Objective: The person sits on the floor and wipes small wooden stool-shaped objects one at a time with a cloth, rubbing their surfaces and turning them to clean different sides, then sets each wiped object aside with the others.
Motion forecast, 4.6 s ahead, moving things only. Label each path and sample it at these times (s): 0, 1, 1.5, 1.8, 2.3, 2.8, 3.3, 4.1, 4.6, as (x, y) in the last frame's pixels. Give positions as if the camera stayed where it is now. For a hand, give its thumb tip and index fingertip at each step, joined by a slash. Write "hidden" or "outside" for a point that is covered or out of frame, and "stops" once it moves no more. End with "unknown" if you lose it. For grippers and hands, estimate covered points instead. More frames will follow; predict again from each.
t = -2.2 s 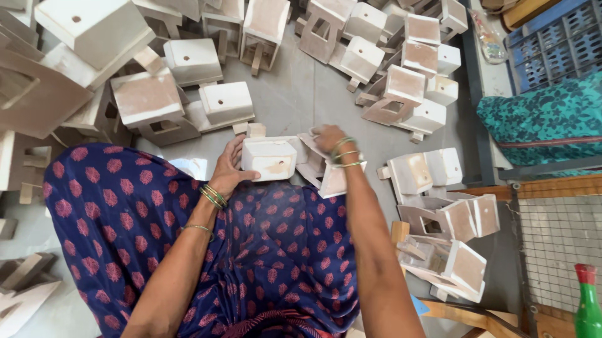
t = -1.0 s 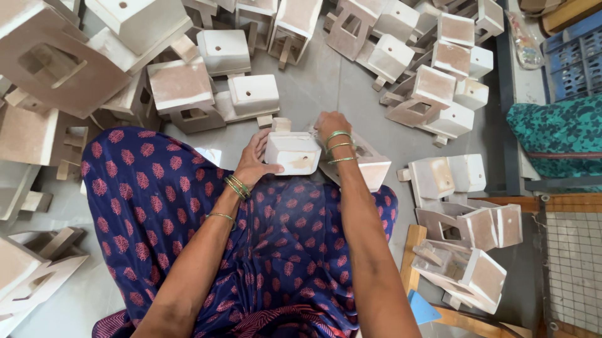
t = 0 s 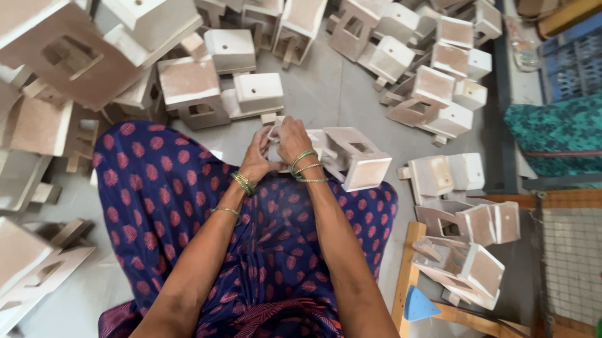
off-white wiping cloth: (276, 134) (328, 156) (349, 114) (355, 125) (364, 144) (339, 155) (340, 120) (304, 121) (286, 123)
right hand: (286, 141)/(278, 135) (342, 158)/(333, 144) (362, 115)/(359, 106) (326, 120)/(328, 117) (376, 139)/(361, 135) (350, 153)/(339, 146) (318, 123)/(314, 123) (310, 120)/(306, 111) (299, 126)/(289, 113)

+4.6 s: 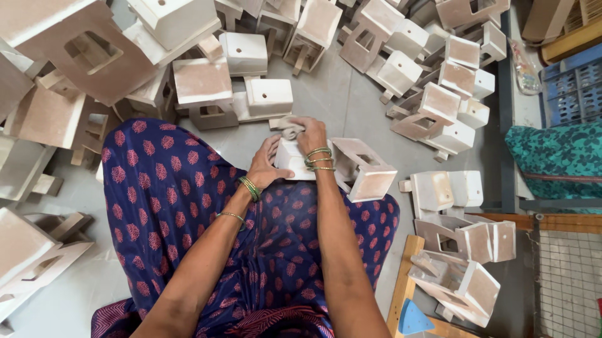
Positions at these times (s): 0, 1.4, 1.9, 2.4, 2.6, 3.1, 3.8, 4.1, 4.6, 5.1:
white and brown wooden toy train engine: (333, 163) (329, 150) (324, 148) (325, 149) (318, 152) (304, 145) (307, 147) (306, 147) (322, 153) (324, 147)
off-white wiping cloth: (291, 128) (402, 161) (350, 166) (375, 183) (377, 187) (335, 143) (351, 157) (359, 133) (378, 157) (351, 155)
left hand: (297, 175)/(284, 131) (289, 150)/(283, 136) (283, 138)/(270, 122) (290, 162)/(280, 124) (286, 147)/(271, 130) (272, 130)/(270, 133) (274, 138)/(265, 133) (275, 140)/(263, 133) (290, 156)/(279, 124) (284, 161)/(278, 129)
right hand: (304, 132)/(294, 118) (412, 177)/(415, 155) (345, 186)/(337, 168) (385, 190)/(392, 176) (398, 190)/(408, 174) (319, 146)/(313, 134) (355, 165)/(355, 149) (356, 141)/(354, 122) (382, 162)/(381, 152) (352, 162)/(361, 146)

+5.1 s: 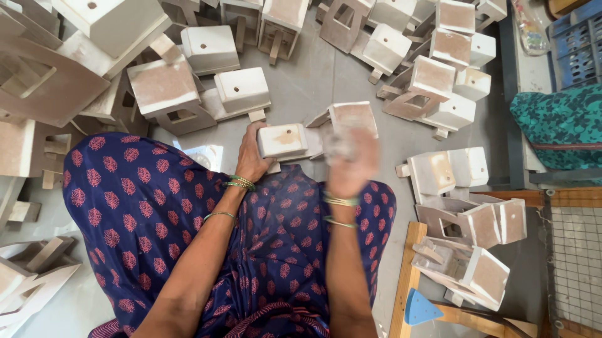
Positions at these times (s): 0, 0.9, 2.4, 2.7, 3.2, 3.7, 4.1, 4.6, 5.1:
off-white wiping cloth: (340, 146) (315, 128) (312, 164) stops
right hand: (342, 153)/(350, 135) (293, 112)/(307, 122) (317, 134)/(314, 123) (318, 140)/(316, 136) (319, 137)/(317, 136) (317, 136)/(318, 124) (318, 140)/(316, 134) (317, 138)/(316, 136) (315, 131)/(316, 134)

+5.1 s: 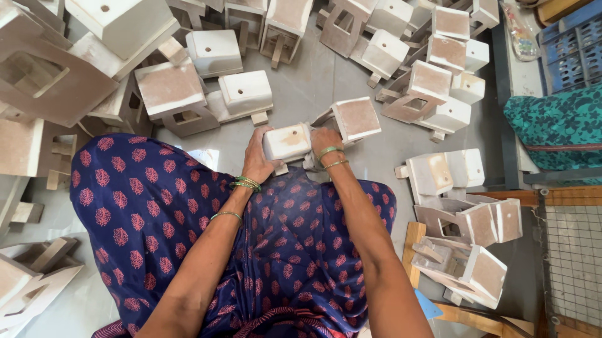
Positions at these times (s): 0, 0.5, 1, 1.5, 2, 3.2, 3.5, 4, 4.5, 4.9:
off-white wiping cloth: (313, 165) (308, 128) (312, 131) (313, 164) (308, 131) (316, 180) (322, 183) (348, 176) (440, 118) (381, 145)
left hand: (283, 162)/(272, 127) (284, 165)/(273, 132) (285, 165)/(272, 131) (286, 166)/(272, 131) (286, 161)/(272, 130) (279, 211)/(275, 208) (289, 255)/(288, 222) (295, 311)/(321, 265) (334, 118)/(325, 100) (270, 161)/(273, 121)
right hand: (314, 134)/(315, 137) (308, 126)/(318, 123) (290, 123)/(310, 128) (293, 127)/(306, 133) (301, 135)/(309, 143) (344, 177)/(339, 177) (349, 175)/(347, 177) (373, 178)/(369, 172) (464, 120)/(462, 101) (407, 127)/(404, 124)

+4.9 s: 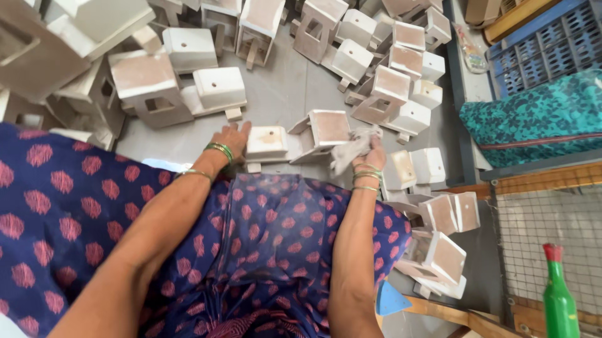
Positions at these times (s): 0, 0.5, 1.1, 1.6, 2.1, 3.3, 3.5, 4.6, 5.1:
white and brown wooden toy train engine: (296, 141) (295, 131) (280, 123) (278, 125) (285, 128) (281, 127) (285, 127) (290, 140) (291, 141)
off-white wiping cloth: (354, 148) (346, 146) (328, 135) (318, 165) (314, 129) (311, 145) (329, 144) (300, 156) (327, 111)
left hand: (247, 162)/(250, 123) (266, 125)/(249, 111) (250, 117)/(237, 117) (257, 123)/(235, 121) (267, 131)/(244, 124) (258, 128)/(236, 131) (262, 131)/(241, 124) (263, 149)/(238, 120) (263, 153)/(242, 121)
right hand: (377, 131)/(375, 128) (370, 136)/(372, 129) (331, 131)/(338, 121) (320, 151)/(334, 152) (311, 139)/(310, 121) (321, 152)/(316, 140) (331, 140)/(336, 133) (296, 156)/(301, 147) (331, 129)/(333, 110)

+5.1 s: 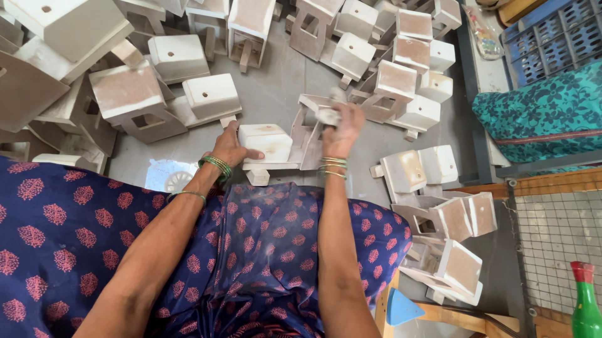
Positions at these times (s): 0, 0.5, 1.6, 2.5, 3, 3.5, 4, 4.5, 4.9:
white and brown wooden toy train engine: (293, 144) (293, 143) (299, 141) (302, 137) (303, 138) (290, 133) (296, 132) (297, 131) (291, 132)
off-white wiping cloth: (328, 111) (333, 133) (274, 145) (297, 164) (271, 166) (268, 161) (280, 154) (267, 163) (285, 160)
left hand: (264, 158)/(242, 124) (266, 155)/(237, 127) (257, 123)/(246, 128) (269, 132)/(250, 124) (270, 134)/(249, 121) (256, 123)/(239, 120) (264, 126)/(244, 115) (265, 126)/(245, 122) (259, 126)/(243, 127)
right hand: (334, 129)/(334, 109) (340, 136)/(340, 122) (277, 155)/(273, 139) (305, 164)/(305, 151) (281, 168)/(276, 152) (266, 168)/(267, 150) (287, 166)/(278, 149) (282, 174)/(269, 160) (302, 170)/(292, 163)

